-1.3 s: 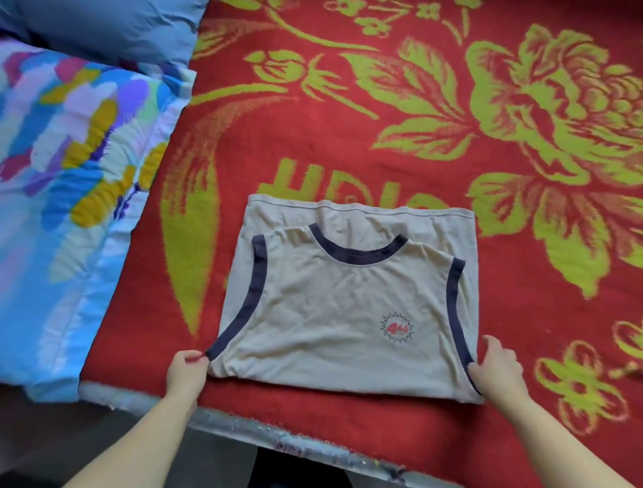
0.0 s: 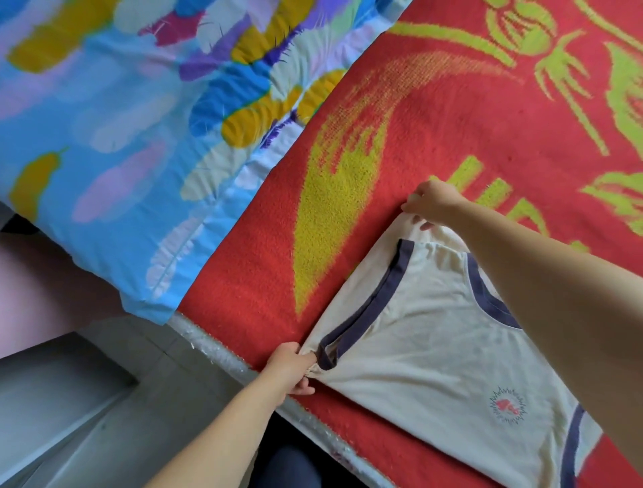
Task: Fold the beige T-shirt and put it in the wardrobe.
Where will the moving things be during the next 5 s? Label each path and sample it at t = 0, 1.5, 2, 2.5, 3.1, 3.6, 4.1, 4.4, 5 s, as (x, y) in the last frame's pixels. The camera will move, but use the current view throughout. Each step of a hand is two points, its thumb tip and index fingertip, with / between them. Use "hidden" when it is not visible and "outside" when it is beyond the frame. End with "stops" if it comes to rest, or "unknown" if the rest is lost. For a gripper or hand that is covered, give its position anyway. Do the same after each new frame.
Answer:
beige sleeveless T-shirt: (447, 357) (457, 331) (462, 337) (463, 331) (443, 325) (413, 308) (403, 312) (394, 312) (438, 314)
left hand: (313, 358)/(313, 360) outside/(535, 481) outside/(543, 479) outside (397, 383)/(404, 369) (356, 347)/(333, 330) (306, 332)/(300, 324) (347, 293)/(339, 295) (424, 298)/(423, 303)
right hand: (408, 205)/(412, 212) (596, 363)/(593, 363) (625, 332)/(628, 338) outside (508, 177)/(506, 177) (451, 230)/(446, 212) (403, 199)/(414, 193) (421, 182)/(420, 188) (573, 304)/(576, 303)

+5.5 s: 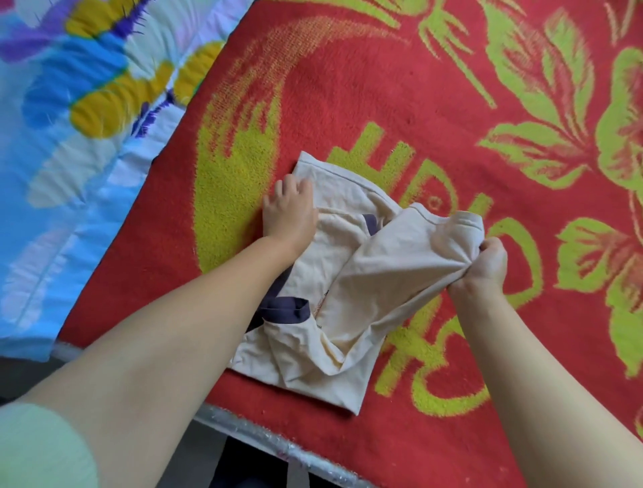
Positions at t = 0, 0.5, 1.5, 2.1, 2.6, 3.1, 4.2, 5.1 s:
beige sleeveless T-shirt: (352, 287) (328, 286) (324, 269) (334, 371) outside (629, 294) (460, 305) (449, 307)
left hand: (313, 205)/(304, 190) (301, 350)/(287, 330) (254, 353)/(256, 364) (235, 380)/(235, 374) unknown
right hand: (468, 242)/(477, 250) (417, 129)/(413, 122) (331, 402)/(344, 380) (440, 445)/(447, 459) outside outside (516, 326)/(532, 320) (526, 303)/(514, 312)

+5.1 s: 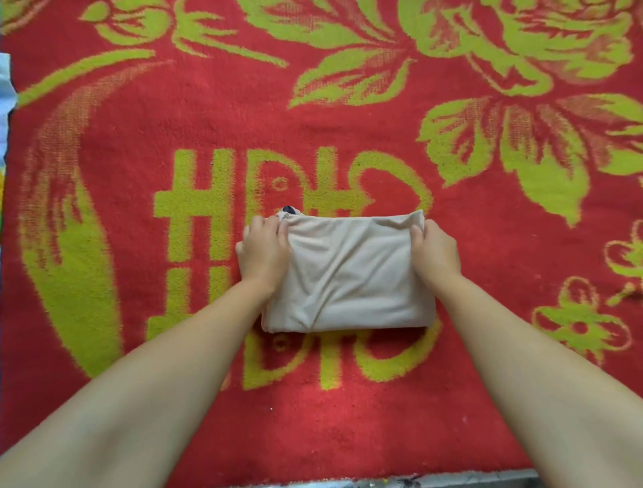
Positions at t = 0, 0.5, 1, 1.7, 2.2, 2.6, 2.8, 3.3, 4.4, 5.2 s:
beige sleeveless T-shirt: (349, 272) (346, 275) (346, 275) (346, 273) (351, 261) (362, 285) (354, 245) outside hidden hidden
left hand: (281, 221)/(275, 227) (343, 270)/(336, 243) (313, 248)/(302, 209) (312, 350)/(335, 300) (307, 276)/(338, 245) (290, 281)/(356, 238) (191, 311)/(318, 189) outside/(277, 441) unknown
right hand: (418, 224)/(419, 236) (345, 270)/(349, 245) (385, 252)/(394, 222) (393, 371)/(366, 304) (395, 276)/(367, 243) (449, 274)/(406, 235) (472, 244)/(411, 196) (530, 441)/(424, 381) unknown

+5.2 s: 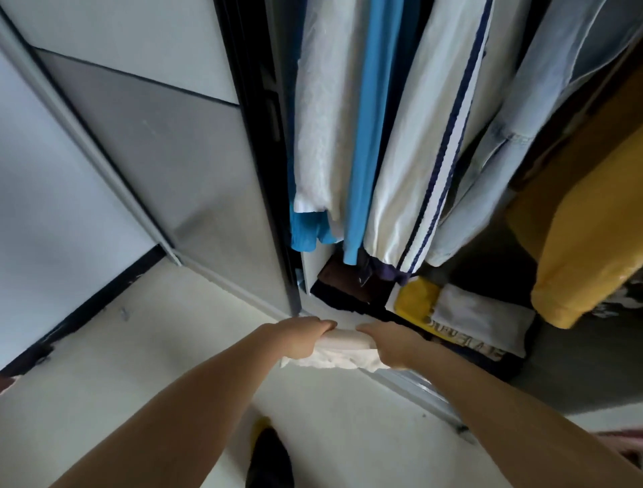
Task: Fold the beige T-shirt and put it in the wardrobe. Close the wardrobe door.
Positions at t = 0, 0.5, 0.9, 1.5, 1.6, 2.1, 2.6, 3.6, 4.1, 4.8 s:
beige sleeveless T-shirt: (339, 350) (324, 320) (339, 298) (354, 277) (353, 276) (354, 276) (354, 276) hidden hidden hidden
grey sliding wardrobe door: (171, 141) (171, 141) (171, 141) (171, 141) (171, 141) (171, 141) (171, 141) (171, 141) outside outside
left hand: (308, 337)/(338, 320) (302, 311)/(326, 306) unknown
right hand: (376, 354)/(357, 328) (350, 321)/(338, 313) unknown

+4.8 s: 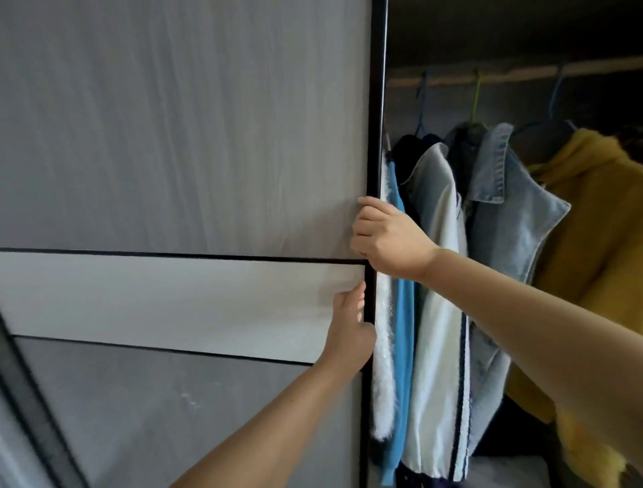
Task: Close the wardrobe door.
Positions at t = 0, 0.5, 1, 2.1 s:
grey sliding wardrobe door: (176, 305) (297, 311) (446, 320) (519, 326)
left hand: (359, 325)/(364, 283) (488, 282)/(499, 241) outside outside
right hand: (371, 227)/(368, 244) (531, 280)/(506, 267) outside outside

